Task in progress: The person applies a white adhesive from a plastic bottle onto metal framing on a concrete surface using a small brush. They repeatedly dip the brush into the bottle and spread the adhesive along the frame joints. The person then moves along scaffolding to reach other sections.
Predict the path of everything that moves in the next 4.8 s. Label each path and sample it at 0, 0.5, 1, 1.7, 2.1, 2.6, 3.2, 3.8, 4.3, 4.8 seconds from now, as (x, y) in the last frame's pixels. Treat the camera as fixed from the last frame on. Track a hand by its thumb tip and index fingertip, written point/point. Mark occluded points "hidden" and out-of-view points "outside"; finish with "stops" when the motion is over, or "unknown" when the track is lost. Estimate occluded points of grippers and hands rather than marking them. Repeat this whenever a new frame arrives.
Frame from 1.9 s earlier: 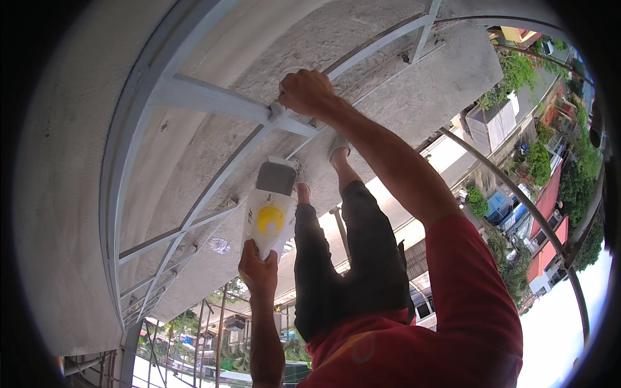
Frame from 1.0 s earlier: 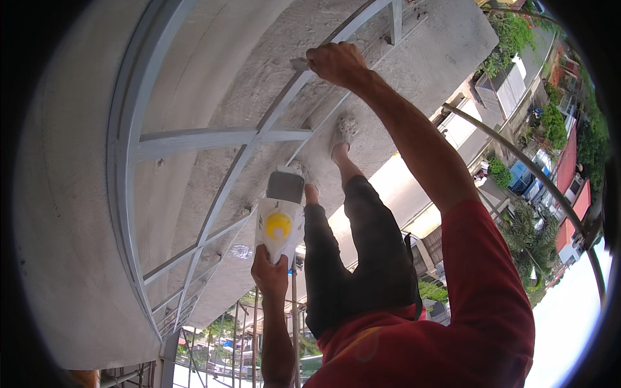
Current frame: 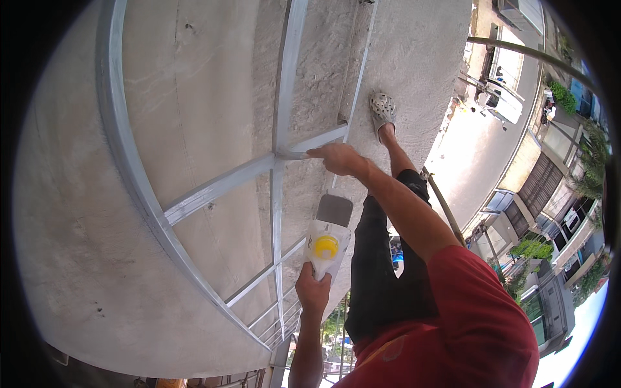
white plastic jug with yellow cap: (329, 238) (316, 227) (332, 207) (342, 198) (337, 193) (338, 178) (360, 161) (356, 90) (339, 43) (335, 39)
paintbrush with wooden handle: (306, 154) (300, 131) (346, 81) (323, 93) (356, 10) (363, 156) (386, 140) (384, 74) (359, 29) (352, 34)
left hand: (327, 273)/(317, 266) (309, 263)/(301, 256) (325, 243)/(316, 237) (338, 238)/(329, 232) (335, 233)/(326, 224) (331, 221)/(323, 212) (344, 197)/(342, 191) (347, 123)/(342, 112) (327, 44)/(320, 37) (325, 39)/(316, 31)
right hand: (328, 157)/(309, 150) (311, 140)/(300, 129) (350, 95)/(348, 87) (339, 92)/(335, 88) (371, 27)/(369, 18) (374, 164)/(370, 159) (390, 151)/(390, 144) (394, 82)/(392, 74) (362, 24)/(362, 26) (353, 34)/(352, 31)

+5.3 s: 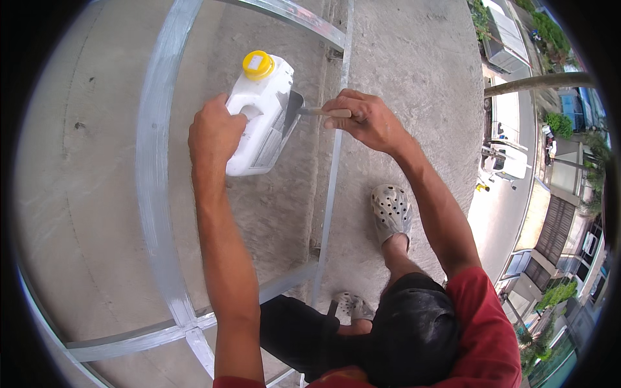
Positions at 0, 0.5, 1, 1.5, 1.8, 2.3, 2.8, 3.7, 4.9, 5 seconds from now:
white plastic jug with yellow cap: (264, 118) (257, 129) (255, 136) (255, 134) (252, 136) (252, 134) (254, 132) (256, 134) (261, 121) (261, 119)
paintbrush with wooden handle: (318, 112) (369, 87) (363, 88) (391, 48) (365, 149) (385, 23) (354, 11) (398, 56) hidden outside
left hand: (236, 121)/(231, 107) (232, 137)/(227, 127) (228, 148)/(222, 136) (224, 145)/(221, 134) (219, 149)/(217, 136) (219, 151)/(214, 142) (223, 150)/(220, 141) (225, 147)/(220, 139) (246, 146)/(235, 135) (247, 144)/(236, 132)
right hand: (328, 119)/(326, 107) (390, 91)/(384, 87) (366, 106)/(364, 94) (394, 59)/(394, 51) (381, 158)/(372, 147) (390, 37)/(386, 30) (373, 14)/(364, 12) (402, 49)/(397, 52) unknown

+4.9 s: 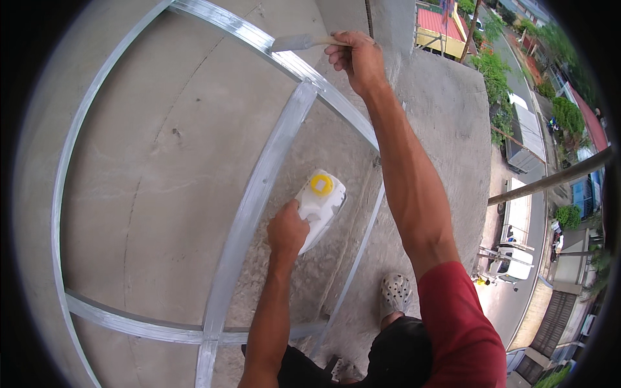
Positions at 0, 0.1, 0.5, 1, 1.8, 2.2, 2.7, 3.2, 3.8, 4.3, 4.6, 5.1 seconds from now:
white plastic jug with yellow cap: (318, 206) (319, 204) (322, 204) (322, 200) (354, 283) (299, 310) (169, 320) (150, 344) (118, 269) (133, 169) (128, 211) (159, 261)
paintbrush with wooden handle: (310, 42) (318, 55) (307, 46) (347, 72) (268, 34) (333, 55) (242, 265) (212, 309) (253, 213) (266, 23) (232, 4) (216, 2)
left hand: (303, 220)/(296, 209) (303, 219)/(298, 207) (307, 216)/(301, 205) (313, 210)/(309, 202) (336, 327)/(322, 314) (280, 374)/(264, 356) outside/(139, 370) outside (118, 356)/(93, 328) (97, 262)/(88, 238) (100, 299)/(91, 274) (129, 346)/(121, 319)
right hand: (342, 37)/(333, 38) (345, 51)/(338, 53) (339, 38)/(334, 43) (352, 61)/(354, 63) (270, 23)/(273, 33) (336, 47)/(337, 51) (257, 289)/(251, 271) (229, 337)/(217, 315) (254, 224)/(272, 208) (289, 5)/(291, 18) outside outside/(222, 3)

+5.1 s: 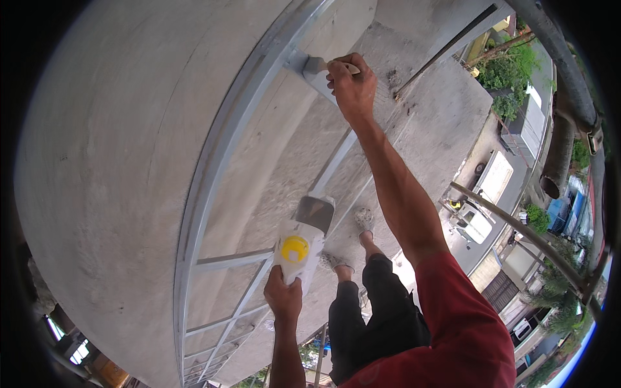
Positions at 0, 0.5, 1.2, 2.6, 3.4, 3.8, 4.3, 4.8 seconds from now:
white plastic jug with yellow cap: (302, 242) (302, 232) (312, 225) (329, 250) (312, 268) (321, 273) (311, 288) (314, 306)
paintbrush with wooden handle: (328, 67) (355, 88) (314, 61) (340, 99) (339, 250) (345, 260) (344, 276) (334, 276)
left hand: (294, 279)/(286, 270) (294, 269)/(285, 259) (299, 263)/(294, 253) (311, 288)/(306, 278) (296, 295)/(293, 286) (300, 298)/(297, 289) (297, 309)/(294, 302) (299, 324)/(293, 316)
right hand: (334, 65)/(332, 68) (365, 87)/(362, 89) (329, 65)/(325, 66) (344, 107)/(344, 106) (336, 265)/(339, 256) (340, 273)/(342, 265) (336, 291)/(336, 284) (346, 300)/(346, 294)

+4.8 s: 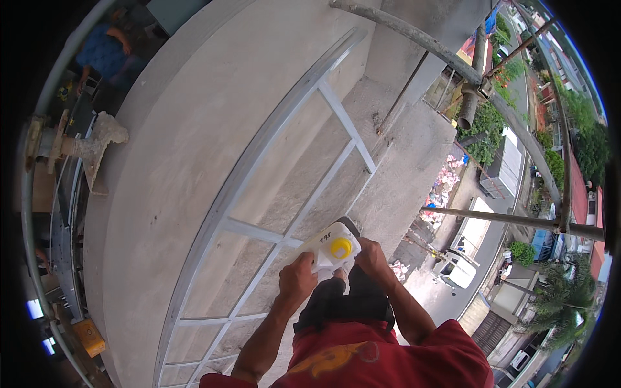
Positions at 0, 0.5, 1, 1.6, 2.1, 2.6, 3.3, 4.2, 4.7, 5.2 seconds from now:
white plastic jug with yellow cap: (330, 246) (288, 230) (269, 212) (288, 235) (297, 226) (285, 262) (292, 315) (288, 346) (309, 343) (396, 310)
paintbrush with wooden handle: (344, 224) (338, 201) (372, 124) (328, 92) (361, 58) (270, 142) (245, 169) (232, 184) (212, 229) (280, 173)
left hand: (315, 269)/(311, 258) (279, 255)/(270, 244) (266, 239)/(256, 233) (285, 253)/(277, 254) (294, 249)/(285, 248) (295, 288)/(285, 287) (298, 331)/(292, 332) (301, 358)/(295, 358) (324, 345)/(321, 349) (400, 308)/(401, 311)
right hand: (354, 250)/(354, 244) (367, 201)/(358, 200) (390, 135)/(383, 132) (341, 106)/(333, 96) (366, 69)/(362, 65) (277, 142)/(276, 142) (250, 160)/(253, 159) (227, 175)/(228, 166) (217, 225)/(214, 219) (276, 163)/(273, 162)

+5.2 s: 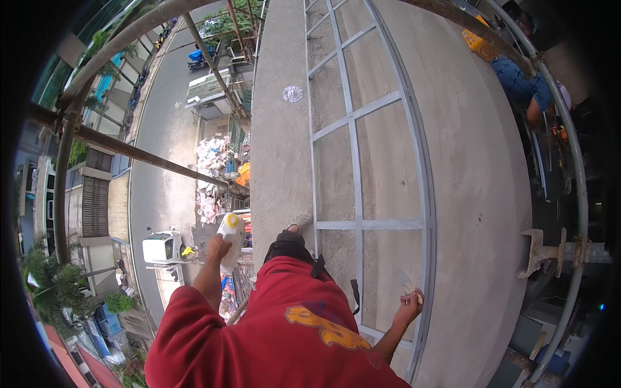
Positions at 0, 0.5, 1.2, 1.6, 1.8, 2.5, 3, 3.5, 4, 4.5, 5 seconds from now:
white plastic jug with yellow cap: (230, 240) (226, 248) (239, 218) (224, 171) hidden hidden hidden outside outside outside outside
paintbrush with wooden handle: (408, 287) (399, 249) (359, 148) (364, 121) (359, 89) (390, 3) (392, 15) outside outside outside outside
left hand: (230, 244)/(224, 240) (226, 257)/(220, 259) (241, 227)/(228, 231) (227, 181)/(217, 184) (222, 155)/(214, 163) (247, 46)/(236, 49) (236, 31)/(226, 35) outside/(253, 0) outside/(252, 0) outside outside
right hand: (415, 293)/(416, 290) (398, 260)/(402, 256) (360, 155)/(364, 150) (359, 131)/(362, 128) (356, 99)/(354, 95) (393, 9)/(391, 11) (393, 19)/(394, 21) outside outside outside outside

